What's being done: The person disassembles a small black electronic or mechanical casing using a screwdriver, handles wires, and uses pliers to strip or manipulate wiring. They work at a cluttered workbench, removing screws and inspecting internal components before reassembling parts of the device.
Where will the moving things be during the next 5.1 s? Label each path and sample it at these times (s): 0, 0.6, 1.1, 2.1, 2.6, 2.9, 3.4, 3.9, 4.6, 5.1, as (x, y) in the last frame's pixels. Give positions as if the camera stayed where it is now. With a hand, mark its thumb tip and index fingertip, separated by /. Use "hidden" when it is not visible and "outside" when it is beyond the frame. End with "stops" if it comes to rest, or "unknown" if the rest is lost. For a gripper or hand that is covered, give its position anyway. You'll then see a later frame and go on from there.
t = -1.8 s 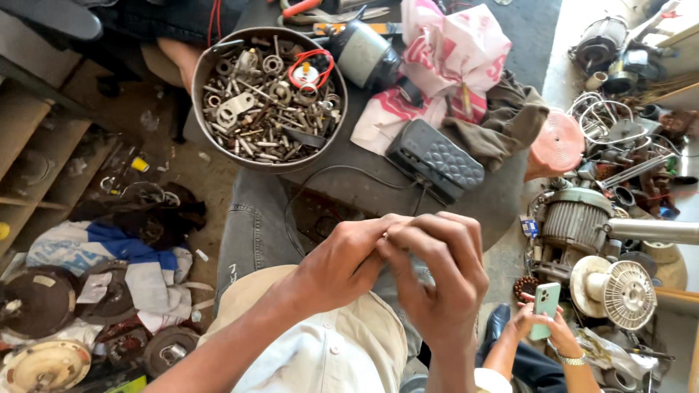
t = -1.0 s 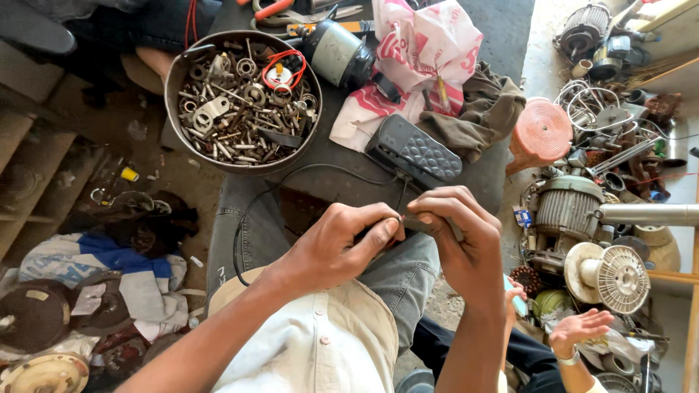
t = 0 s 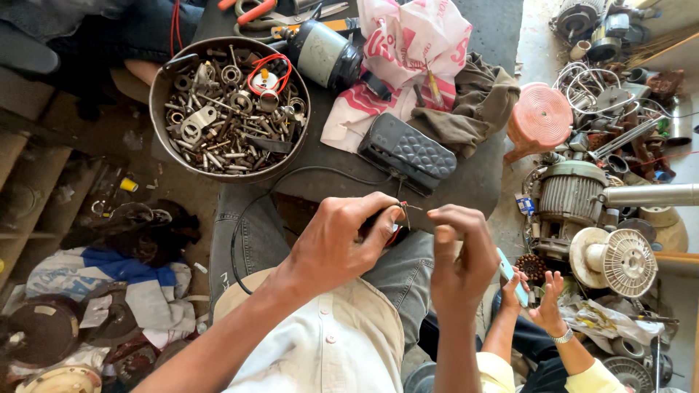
black cable with stripped wire ends: (400, 210) (388, 229) (381, 228) (401, 212) (396, 203) (399, 219) (394, 216) (403, 189) (400, 178) (415, 194)
left hand: (396, 216)/(396, 210) (383, 255)/(383, 248) (368, 240)/(368, 246) (397, 222)/(402, 214) (390, 214)/(396, 211) (392, 225)/(398, 226) (386, 226)/(395, 230) (404, 200)/(410, 197) (391, 183)/(399, 177) (405, 205)/(410, 197)
right hand: (433, 221)/(436, 212) (401, 229)/(401, 231) (416, 221)/(405, 207) (428, 194)/(429, 196) (403, 203)/(403, 200) (496, 194)/(488, 196) (406, 209)/(400, 208) (411, 184)/(415, 184) (401, 173)/(408, 171) (428, 179)/(420, 186)

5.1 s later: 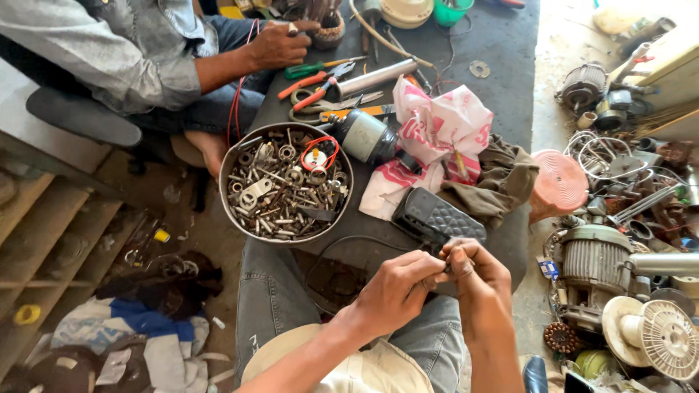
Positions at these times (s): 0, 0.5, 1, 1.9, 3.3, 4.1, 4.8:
black cable with stripped wire ends: (447, 265) (423, 238) (401, 206) (394, 214) hidden (423, 247) (426, 260)
orange and black handled pliers: (511, 3) (511, 3) (511, 3) hidden outside (563, 342) (484, 344)
left hand: (438, 276)/(442, 269) (414, 233)/(421, 229) (397, 209)/(401, 202) (393, 221)/(398, 213) unknown
right hand: (458, 251)/(450, 256) (456, 250)/(463, 242) (452, 209)/(456, 203) (445, 189)/(440, 182) (492, 17)/(501, 5) (552, 369)/(532, 323) (455, 339)/(469, 330)

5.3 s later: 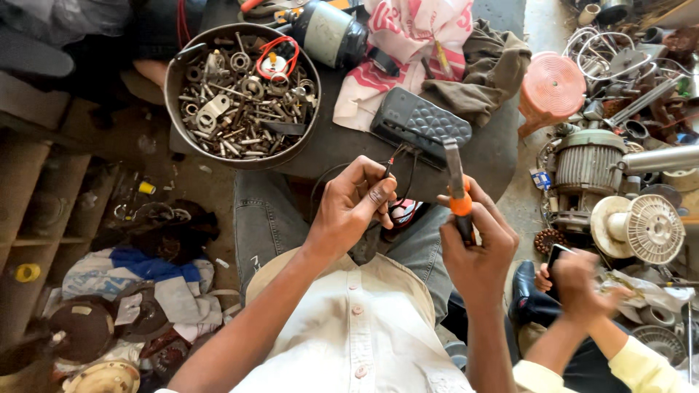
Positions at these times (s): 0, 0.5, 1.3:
black cable with stripped wire ends: (388, 169) (384, 172) (397, 194)
orange and black handled pliers: (460, 199) (448, 208) (435, 223)
left hand: (392, 185)/(388, 187) (383, 187)/(395, 180) (397, 204)/(394, 195)
right hand: (451, 220)/(449, 197) (421, 224)/(437, 201) (418, 234)/(437, 220)

